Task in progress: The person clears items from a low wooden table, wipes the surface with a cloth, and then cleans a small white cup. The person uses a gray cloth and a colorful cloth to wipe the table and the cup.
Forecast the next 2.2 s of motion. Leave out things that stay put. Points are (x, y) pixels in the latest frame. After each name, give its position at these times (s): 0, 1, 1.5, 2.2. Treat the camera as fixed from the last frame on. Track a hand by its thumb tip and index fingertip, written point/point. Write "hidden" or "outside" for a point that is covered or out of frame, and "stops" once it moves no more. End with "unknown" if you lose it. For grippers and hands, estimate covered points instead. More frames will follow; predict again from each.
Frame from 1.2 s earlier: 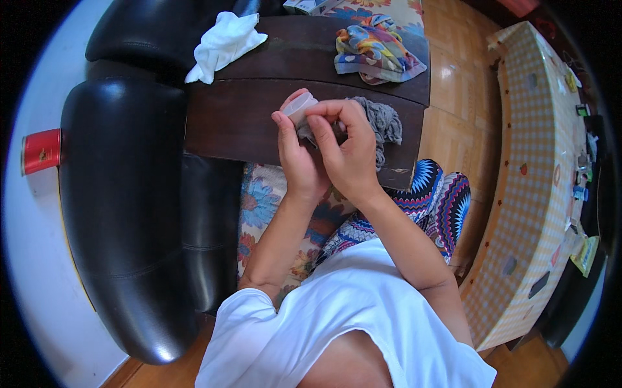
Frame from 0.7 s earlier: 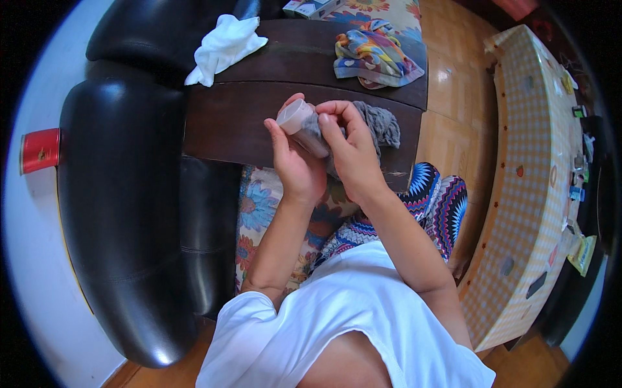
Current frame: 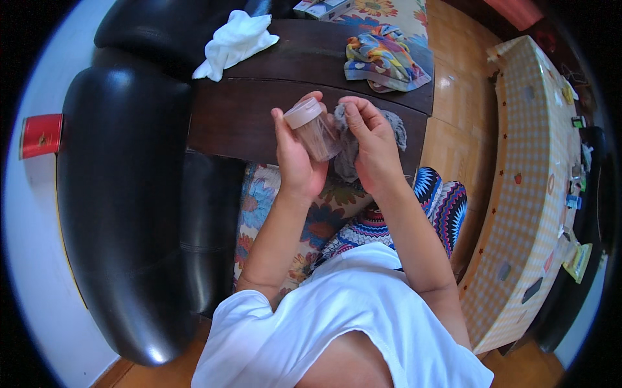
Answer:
clear plastic toothpick container: (313, 130) (316, 125) (307, 119) (310, 129)
small gray cloth: (347, 147) (349, 145) (340, 160) (339, 153)
left hand: (271, 111)/(315, 96) (273, 104)/(315, 90) (261, 98)/(301, 82) (262, 102)/(314, 94)
right hand: (340, 109)/(334, 104) (346, 107)/(349, 113) (315, 158)/(325, 149) (322, 121)/(325, 110)

